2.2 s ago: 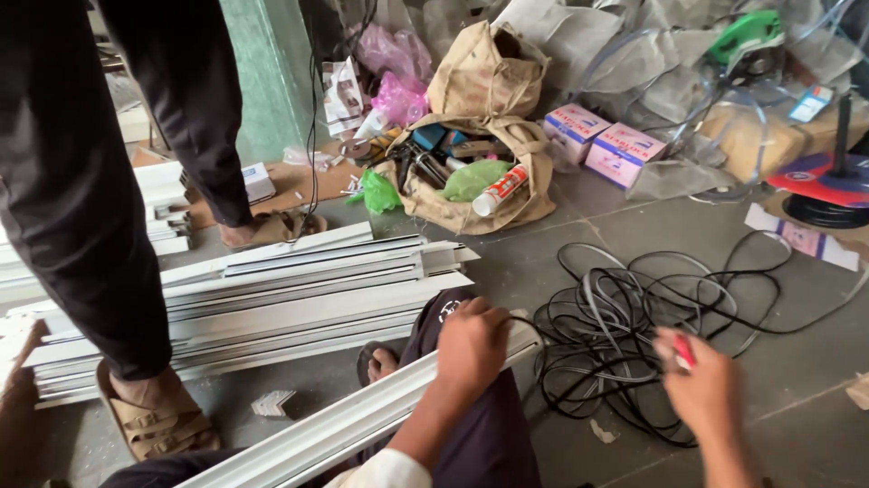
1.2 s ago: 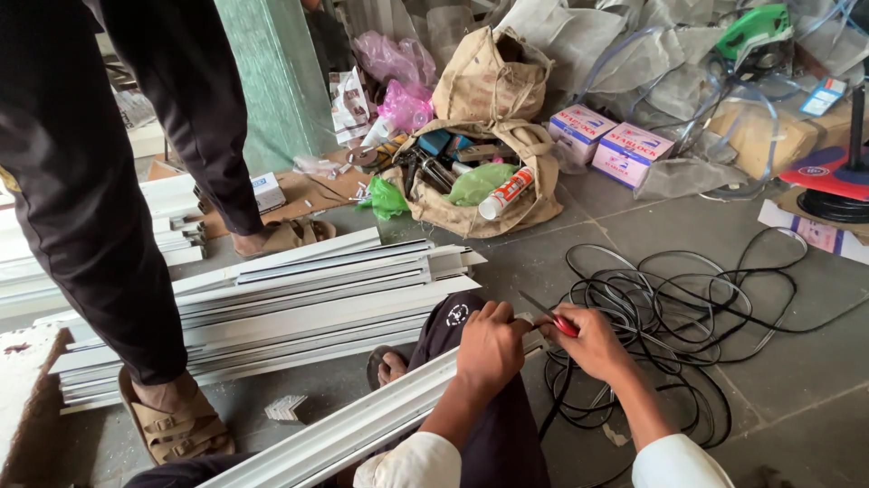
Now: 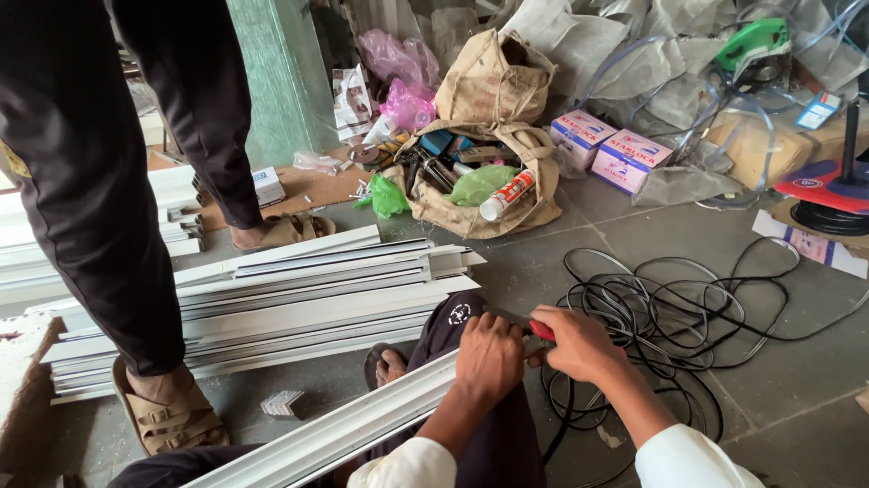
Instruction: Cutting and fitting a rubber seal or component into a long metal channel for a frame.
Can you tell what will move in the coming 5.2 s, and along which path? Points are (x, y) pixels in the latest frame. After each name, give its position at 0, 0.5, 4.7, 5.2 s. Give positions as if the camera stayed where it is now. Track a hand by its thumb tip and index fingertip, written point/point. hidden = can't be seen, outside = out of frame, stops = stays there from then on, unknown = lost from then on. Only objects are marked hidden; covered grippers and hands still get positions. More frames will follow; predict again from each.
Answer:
long white metal channel: (339, 434) (297, 450) hidden (305, 471)
red utility knife: (542, 329) (546, 333) (670, 365) (581, 412)
long black rubber seal strip: (654, 325) (638, 336) stops
left hand: (528, 353)/(518, 334) (309, 454)/(317, 439) unknown
right hand: (536, 358)/(543, 329) (531, 364)/(539, 329) (660, 376)/(672, 363) (582, 409)/(589, 376)

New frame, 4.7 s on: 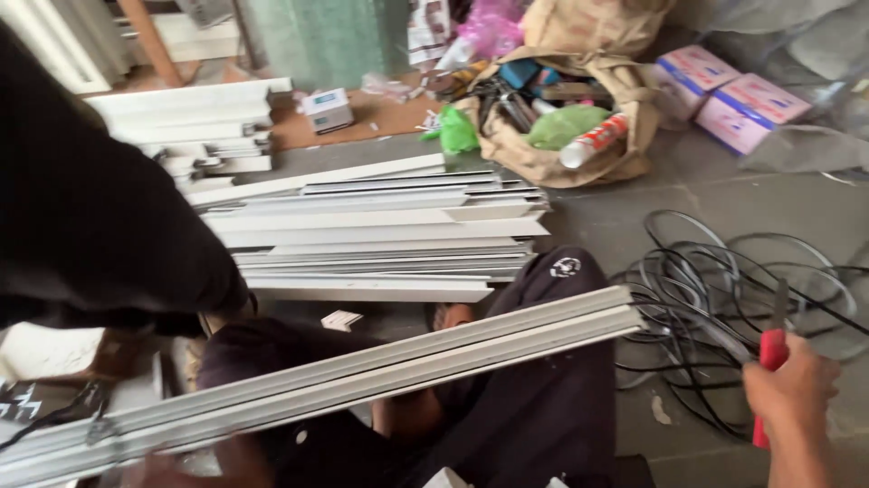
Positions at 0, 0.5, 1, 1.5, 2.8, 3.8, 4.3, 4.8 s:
long white metal channel: hidden (379, 398) (391, 386) (392, 387) (382, 392) (369, 402) (372, 403) (321, 420)
red utility knife: (771, 355) (665, 390) (626, 382) (612, 378) (621, 383) (616, 401) (670, 338) (700, 378)
long black rubber seal strip: (726, 319) (726, 319) (734, 322) (733, 320) (734, 324) (732, 322) (752, 327) (699, 325)
right hand: (754, 365)/(773, 353) (670, 387)/(680, 354) (638, 373)/(634, 343) (610, 357)/(606, 334) (615, 349)/(604, 330) (609, 357)/(593, 343) (655, 330)/(658, 316) (668, 359)/(669, 356)

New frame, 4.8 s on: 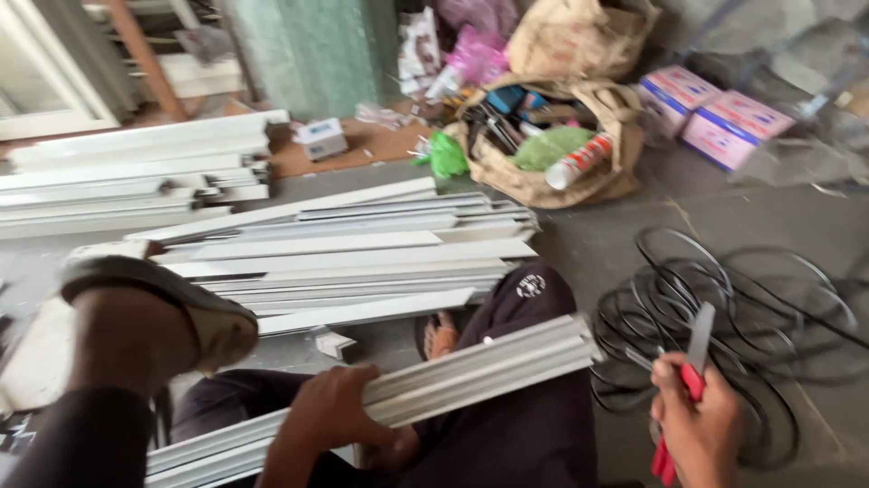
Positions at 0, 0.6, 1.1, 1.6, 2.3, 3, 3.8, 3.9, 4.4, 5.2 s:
long white metal channel: (312, 426) (462, 323) (377, 78) outside (267, 399) (282, 393) (296, 402) (297, 403) stops
red utility knife: (690, 384) (687, 372) (688, 361) (689, 351) (602, 371) (624, 370) (643, 359) (640, 356) (634, 352) (628, 337)
long black rubber seal strip: (699, 332) (662, 327) (660, 313) (658, 302) (691, 328) (709, 326) (722, 327) stops
left hand: (392, 437)/(376, 373) (459, 378)/(429, 321) (410, 136)/(346, 34) outside (209, 442)/(186, 414) (490, 362)/(473, 292) (585, 349)/(579, 338) (582, 345)/(588, 335) (585, 342)/(589, 341) (588, 354)/(582, 348)

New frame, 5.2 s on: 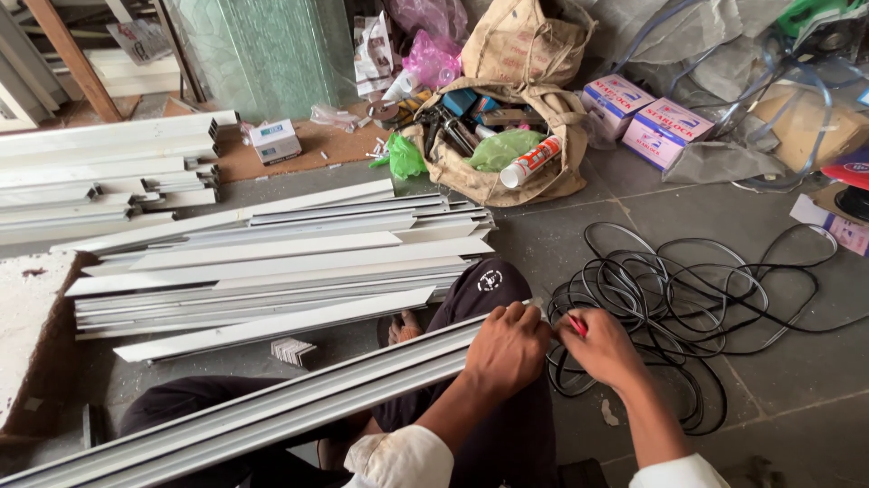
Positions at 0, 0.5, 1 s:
red utility knife: (577, 325) (567, 337) (569, 343)
left hand: (543, 343)/(537, 338) (541, 343)/(533, 340) (508, 352)/(500, 351)
right hand: (560, 330)/(566, 337) (554, 352)/(557, 335) (555, 342)/(556, 324)

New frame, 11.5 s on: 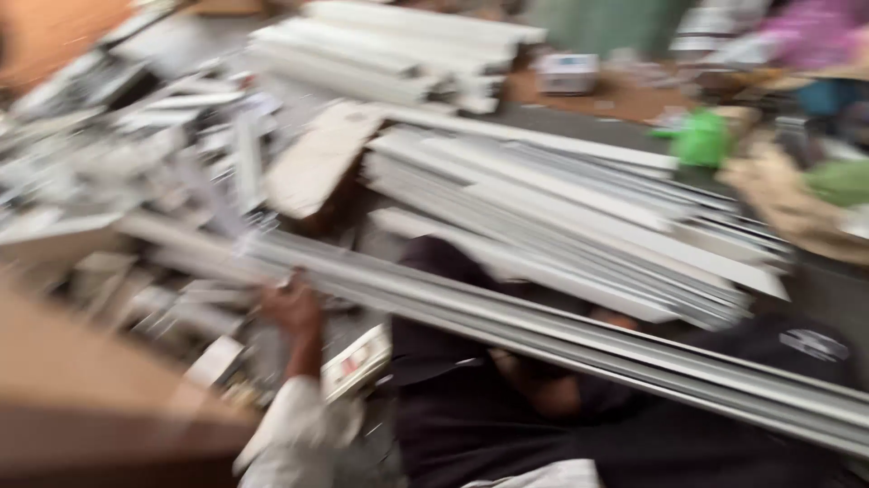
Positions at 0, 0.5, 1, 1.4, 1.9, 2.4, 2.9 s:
long white metal channel: (570, 346) (521, 325) (586, 348) (584, 346) (589, 356) stops
left hand: (297, 267)/(271, 277) (687, 411)/(687, 319) (727, 420)/(718, 327) outside outside outside outside

